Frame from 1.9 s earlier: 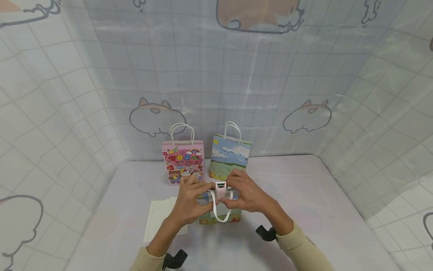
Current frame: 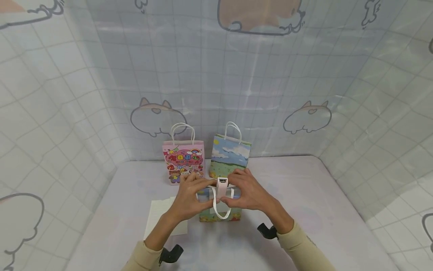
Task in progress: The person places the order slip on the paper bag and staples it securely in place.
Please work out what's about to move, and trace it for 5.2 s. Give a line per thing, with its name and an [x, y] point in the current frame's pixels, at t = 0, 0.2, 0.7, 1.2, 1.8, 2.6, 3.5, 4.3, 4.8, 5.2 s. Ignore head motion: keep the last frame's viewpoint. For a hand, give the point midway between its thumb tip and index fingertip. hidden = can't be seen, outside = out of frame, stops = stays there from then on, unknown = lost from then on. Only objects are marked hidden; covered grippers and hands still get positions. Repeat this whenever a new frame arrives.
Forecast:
small pink stapler: [222, 187] [222, 187] [229, 179] [246, 173] [265, 180] [265, 198] [263, 200] [265, 200] stops
landscape-print paper bag with attached slip: [220, 204] [220, 204] [220, 205] [221, 205] [221, 204] [220, 203] [205, 198] [183, 187] [165, 183] [151, 178]
left hand: [212, 193] [212, 190] [207, 191] [202, 193] [197, 197] [195, 199] [183, 191] [154, 185] [134, 182] [120, 180]
right hand: [216, 197] [215, 196] [219, 186] [237, 177] [258, 182] [260, 200] [258, 203] [260, 201] [262, 200] [265, 200]

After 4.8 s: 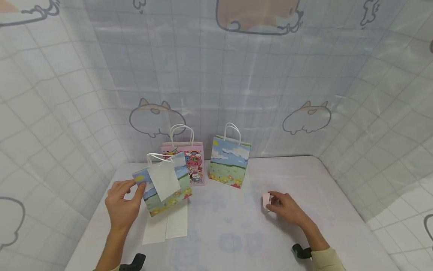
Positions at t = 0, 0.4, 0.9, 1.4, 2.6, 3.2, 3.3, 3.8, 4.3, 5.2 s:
landscape-print paper bag with attached slip: [164, 184] [150, 180] [140, 180] [137, 178] stops
left hand: [133, 184] [118, 182] [105, 182] [103, 182] [106, 185] [104, 184] [103, 183] [98, 185] [115, 196] [165, 209]
right hand: [262, 202] [264, 202] [264, 201] [265, 200] [265, 200] [265, 200] [265, 200] [266, 193] [261, 185] [249, 174]

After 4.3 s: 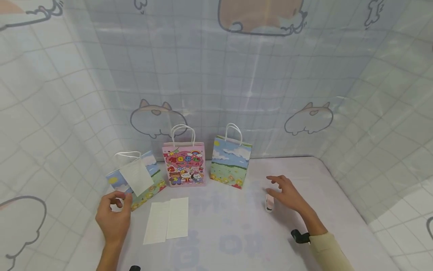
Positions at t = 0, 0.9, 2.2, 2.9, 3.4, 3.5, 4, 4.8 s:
left hand: [116, 196] [166, 209] [170, 210] [171, 210] [172, 209] [172, 208] [169, 205] [171, 204]
right hand: [262, 185] [250, 175] [245, 164] [242, 161] [241, 161] [241, 161] [241, 161] [243, 168]

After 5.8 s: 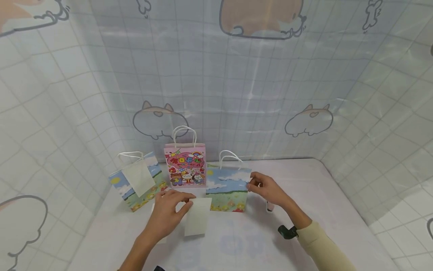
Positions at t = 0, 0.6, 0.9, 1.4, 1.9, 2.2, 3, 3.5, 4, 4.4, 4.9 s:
landscape-print paper bag: [227, 189] [224, 196] [223, 200] [221, 203] [221, 206] [221, 206] [221, 208] [221, 209] stops
white paper order slip: [198, 217] [209, 216] [214, 213] [218, 210] [219, 207] stops
left hand: [187, 203] [195, 204] [200, 204] [206, 204] [207, 201] [206, 198] [205, 194] stops
right hand: [243, 186] [240, 192] [238, 195] [238, 197] [237, 199] [236, 200] [236, 203] [234, 199] [229, 193] stops

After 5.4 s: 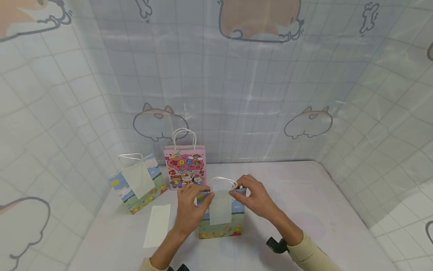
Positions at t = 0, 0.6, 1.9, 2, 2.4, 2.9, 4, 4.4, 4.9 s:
right hand: [226, 194] [226, 195] [262, 189] [264, 192] [265, 197] [265, 201] [265, 207] [264, 212] [263, 212]

